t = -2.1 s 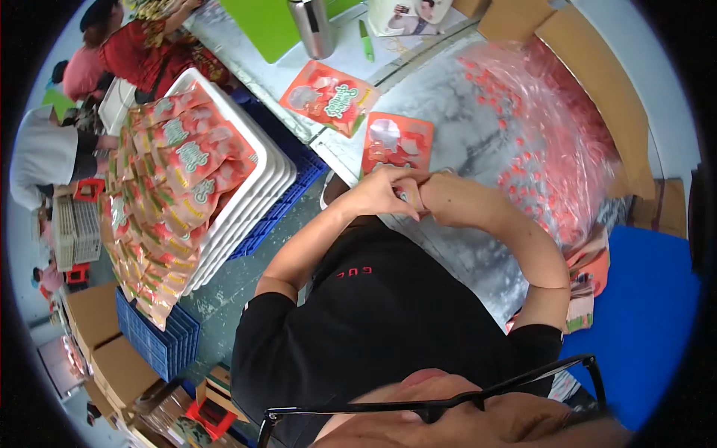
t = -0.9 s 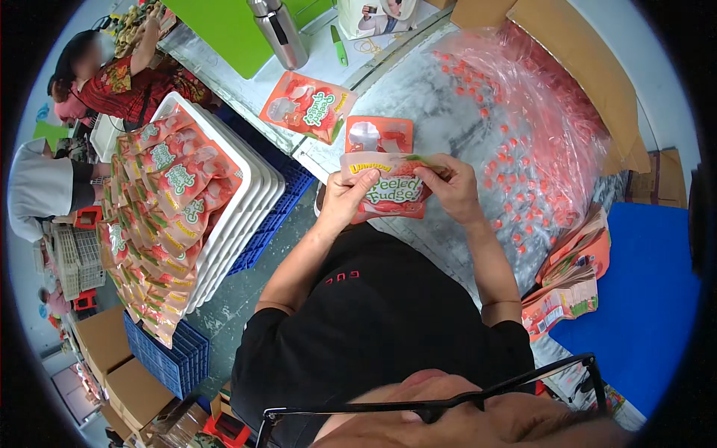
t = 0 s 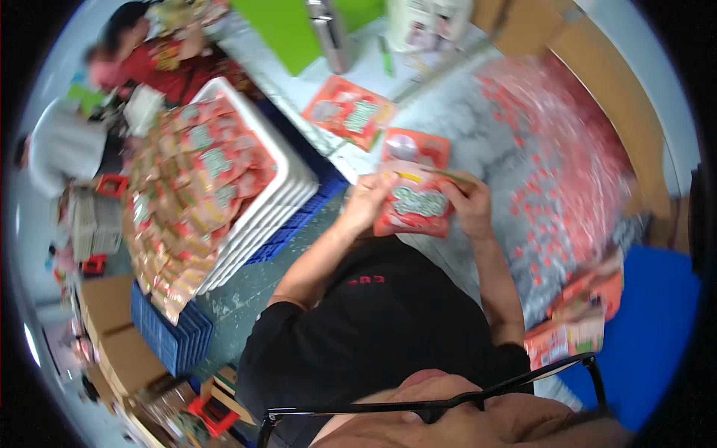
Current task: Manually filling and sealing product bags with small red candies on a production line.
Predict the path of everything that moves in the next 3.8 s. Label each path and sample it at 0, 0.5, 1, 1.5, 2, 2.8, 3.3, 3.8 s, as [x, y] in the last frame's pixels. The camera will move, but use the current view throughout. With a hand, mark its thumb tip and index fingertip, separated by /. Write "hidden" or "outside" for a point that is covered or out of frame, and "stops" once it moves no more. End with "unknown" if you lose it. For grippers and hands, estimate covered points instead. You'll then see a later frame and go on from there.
red Peeled Fudge candy pouch: [417, 200] [219, 112] [231, 111] [241, 112] [219, 135] [227, 158] stops
red Peeled Fudge candy pouch: [414, 151] [409, 178] [413, 175] [413, 175] [413, 175] [413, 173] [408, 171] [406, 169]
left hand: [392, 177]/[407, 183] [197, 135]/[197, 121] [237, 110]/[223, 92] [259, 111]/[248, 97] [249, 124]/[234, 113] [408, 218]/[410, 207] [434, 203]/[428, 204] [422, 208]/[420, 203]
right hand: [442, 184]/[438, 177] [443, 156]/[441, 140] [456, 178]/[453, 174] [473, 184]/[471, 181] [455, 183]/[452, 182] [455, 203]/[456, 199] [440, 217]/[441, 203] [431, 213]/[431, 209]

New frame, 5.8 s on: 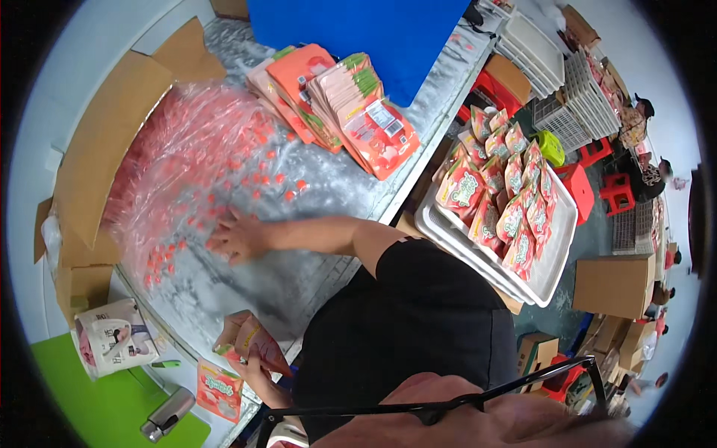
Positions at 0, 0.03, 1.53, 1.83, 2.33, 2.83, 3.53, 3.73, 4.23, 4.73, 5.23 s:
red Peeled Fudge candy pouch: [253, 345] [253, 344] [268, 356] [268, 355] [268, 355] [265, 356] [264, 360] [265, 360] [259, 347] [258, 346] [258, 338]
handful of small red candies: hidden hidden [253, 273] [253, 268] [257, 264] [247, 276] [252, 281] [249, 281] [265, 298] [264, 302] [227, 312]
left hand: [252, 348]/[225, 339] [251, 347]/[224, 338] [271, 363]/[245, 359] [272, 364]/[245, 358] [274, 363]/[246, 359] [270, 365]/[243, 362] [271, 369]/[244, 365] [270, 368]/[244, 365] [271, 358]/[237, 354] [269, 357]/[234, 355] [273, 336]/[230, 344]
right hand: [235, 269]/[213, 251] [237, 272]/[214, 256] [278, 265]/[265, 261] [251, 246]/[239, 240] [244, 246]/[241, 239] [268, 272]/[247, 261] [269, 297]/[237, 281] [262, 299]/[233, 286] [281, 308]/[258, 309] [276, 316]/[262, 315] [206, 300]/[209, 305]

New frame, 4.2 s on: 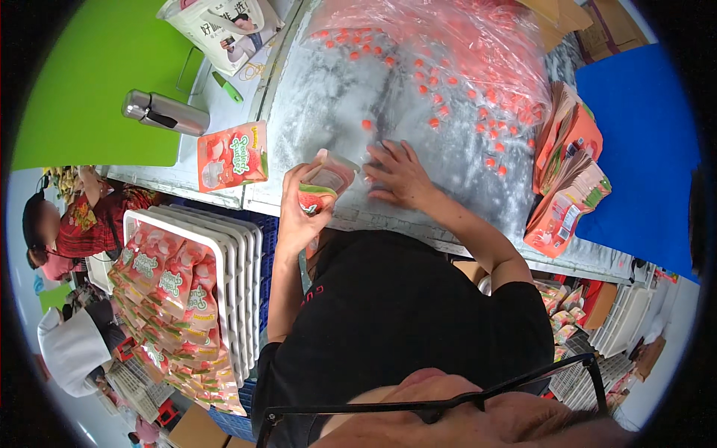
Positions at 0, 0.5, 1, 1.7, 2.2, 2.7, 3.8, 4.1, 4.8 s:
red Peeled Fudge candy pouch: [325, 185] [325, 184] [334, 181] [332, 172] [319, 178] [309, 181] [300, 186] [314, 183] [320, 179]
handful of small red candies: [381, 171] [372, 171] [376, 144] hidden hidden hidden hidden hidden hidden
handful of small red candies: hidden hidden hidden hidden [384, 112] [372, 138] [353, 151] [367, 156] hidden
left hand: [327, 206]/[316, 167] [327, 203]/[314, 164] [352, 198]/[327, 155] [348, 188]/[314, 150] [335, 192]/[303, 158] [328, 194]/[291, 163] [318, 197]/[281, 169] [332, 197]/[291, 162] [342, 192]/[306, 156]
right hand: [376, 191]/[368, 169] [362, 188]/[359, 174] [381, 115]/[375, 119] [363, 139]/[364, 113] [390, 117]/[387, 97] [407, 139]/[405, 116] [340, 175]/[329, 149] [354, 157]/[354, 148] [366, 125]/[365, 122]

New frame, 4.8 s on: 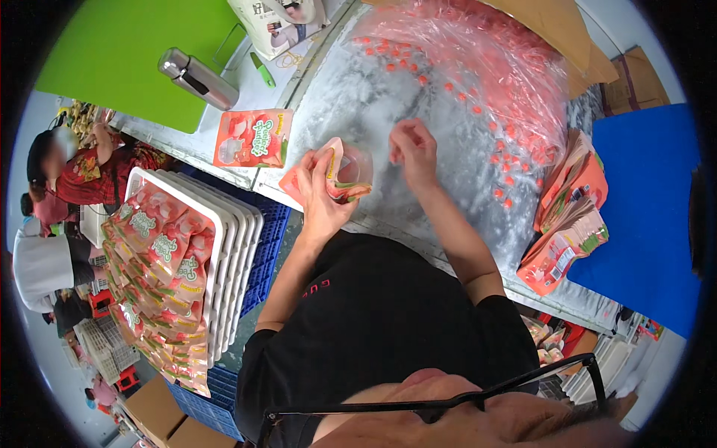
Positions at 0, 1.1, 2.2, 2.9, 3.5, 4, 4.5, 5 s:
red Peeled Fudge candy pouch: [338, 175] [352, 167] [339, 173] [349, 181] [360, 203] [366, 173] [341, 177] [361, 211]
handful of small red candies: hidden [438, 119] [421, 121] [411, 144] [427, 146] [378, 156] hidden hidden
left hand: [356, 193]/[331, 150] [362, 188]/[342, 143] [351, 193]/[327, 152] [364, 203]/[333, 156] [377, 205]/[330, 171] [379, 198]/[335, 147] [374, 207]/[305, 158] [372, 223]/[367, 209]
right hand: [393, 135]/[392, 132] [427, 116]/[440, 105] [406, 120]/[416, 95] [402, 146]/[401, 137] [428, 127]/[423, 126] [391, 138]/[369, 124] [366, 190]/[358, 183] [382, 229]/[367, 218]

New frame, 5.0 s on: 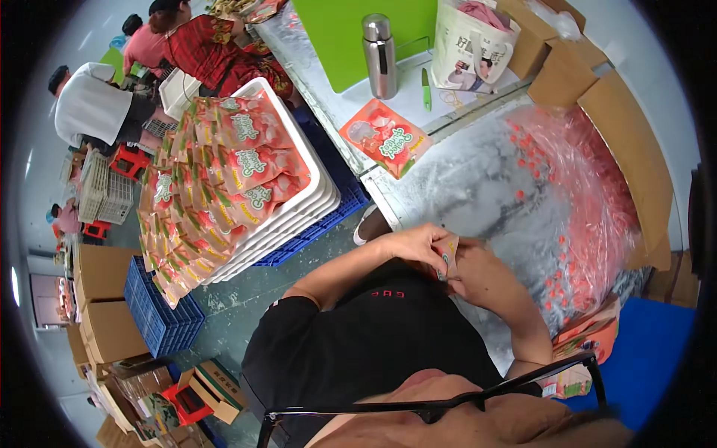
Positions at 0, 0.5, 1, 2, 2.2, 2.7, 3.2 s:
red Peeled Fudge candy pouch: [445, 258] [451, 243] [434, 242] [408, 201] [402, 193] [399, 187] [332, 127]
left hand: [446, 272]/[448, 259] [442, 236]/[450, 234] [433, 218]/[442, 219] [394, 185]/[422, 175] [380, 177]/[403, 157] [370, 169]/[396, 168] [300, 123]/[310, 123]
right hand: [452, 282]/[448, 266] [476, 243]/[482, 222] [467, 233]/[465, 228] [412, 205]/[425, 168] [394, 211]/[393, 167] [424, 144]/[420, 136] [454, 140]/[437, 132]

